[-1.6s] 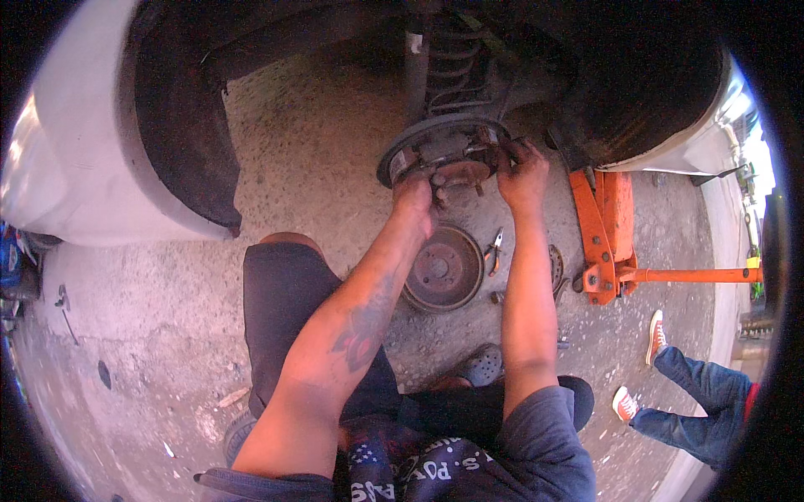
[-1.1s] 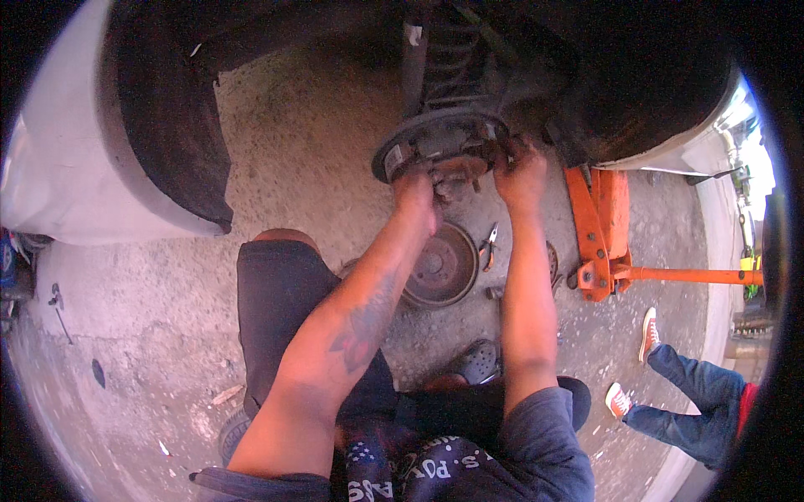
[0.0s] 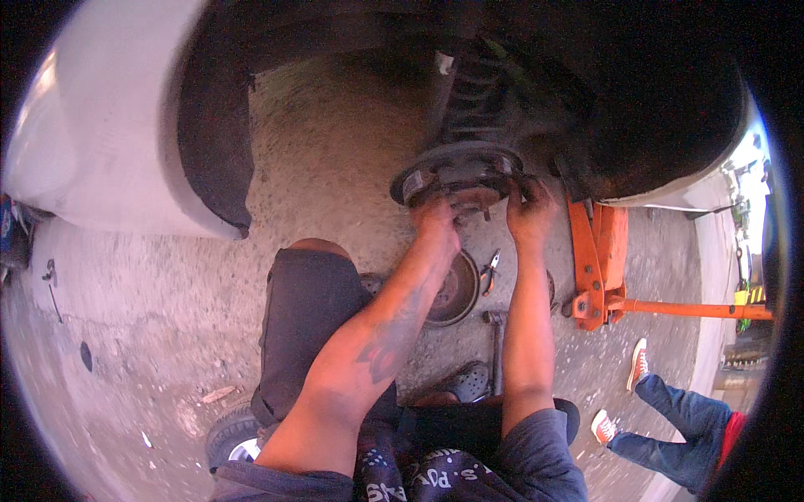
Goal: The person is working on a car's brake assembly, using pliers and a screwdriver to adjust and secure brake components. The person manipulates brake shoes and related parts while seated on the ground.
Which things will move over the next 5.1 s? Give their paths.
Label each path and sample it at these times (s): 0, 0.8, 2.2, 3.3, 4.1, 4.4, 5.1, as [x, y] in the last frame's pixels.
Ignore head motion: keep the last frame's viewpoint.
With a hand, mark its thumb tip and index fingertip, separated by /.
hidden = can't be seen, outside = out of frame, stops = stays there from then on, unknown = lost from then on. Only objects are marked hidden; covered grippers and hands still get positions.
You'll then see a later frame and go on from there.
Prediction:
green-handled screwdriver: hidden [465, 404] hidden [518, 157] [523, 155] stops
curved brake shoe with pale lining: [417, 183] [424, 169] [421, 182] stops
curved brake shoe with pale lining: [506, 167] [499, 169] [499, 169] [490, 164] stops
left hand: [437, 192]/[440, 183] [405, 158]/[414, 153] [431, 180]/[425, 179] [411, 179]/[412, 181] [387, 190]/[385, 197] [396, 186]/[379, 182] [428, 159]/[486, 157]
right hand: [514, 184]/[520, 178] [533, 355]/[534, 358] [427, 411]/[427, 412] [499, 167]/[500, 170] [500, 168]/[499, 164] [502, 167]/[502, 163] [504, 173]/[503, 169]

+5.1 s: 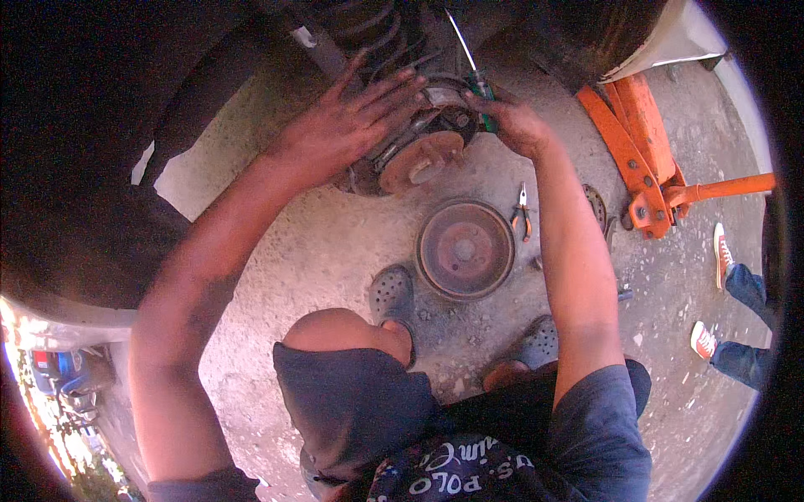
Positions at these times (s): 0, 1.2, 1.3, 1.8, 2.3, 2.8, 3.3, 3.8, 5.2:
green-handled screwdriver: [477, 75] [360, 204] [361, 202] [381, 181] [514, 84] [487, 73] [482, 72] [482, 71] [454, 108]
curved brake shoe with pale lining: [446, 97] [450, 97] [450, 97] [450, 97] [457, 97] [475, 93] [471, 95] [471, 96] [452, 104]
left hand: [357, 138]/[414, 100] [368, 149]/[426, 104] [363, 151]/[429, 114] [372, 206]/[368, 208] [382, 188]/[382, 200] [374, 175]/[394, 175] [374, 169]/[391, 173] [383, 176]/[389, 187] [377, 174]/[390, 191]
right hand: [466, 102]/[470, 97] [335, 221]/[357, 185] [337, 217]/[356, 184] [369, 213]/[376, 203] [470, 117]/[489, 102] [480, 99]/[487, 74] [477, 97]/[490, 95] [475, 102]/[491, 83] [447, 126]/[465, 112]

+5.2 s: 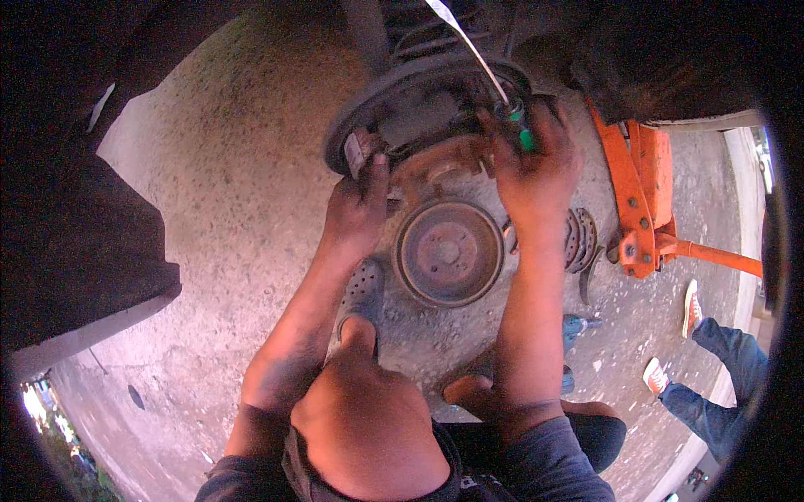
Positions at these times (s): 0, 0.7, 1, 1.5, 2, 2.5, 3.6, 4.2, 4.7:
green-handled screwdriver: [507, 105] [531, 117] [526, 114] [528, 114] [542, 115] [539, 113] [545, 109] [538, 103] [540, 100]
curved brake shoe with pale lining: [500, 98] [496, 93] [492, 91] [497, 94] [502, 94] [498, 92] [497, 85] stops
left hand: [381, 157]/[387, 178] [386, 196]/[391, 194] [391, 172]/[405, 173] [379, 167]/[379, 174] [345, 167]/[377, 174] [341, 163]/[373, 169] [386, 156]/[350, 166] [383, 149]/[346, 160] [368, 163]/[361, 182]
right hand: [493, 123]/[520, 114] [508, 133]/[519, 116] [507, 130]/[519, 115] [489, 139]/[517, 113] [499, 137]/[522, 108] [492, 136]/[520, 105] [494, 133]/[526, 106] [502, 122]/[520, 103] [494, 123]/[525, 100]

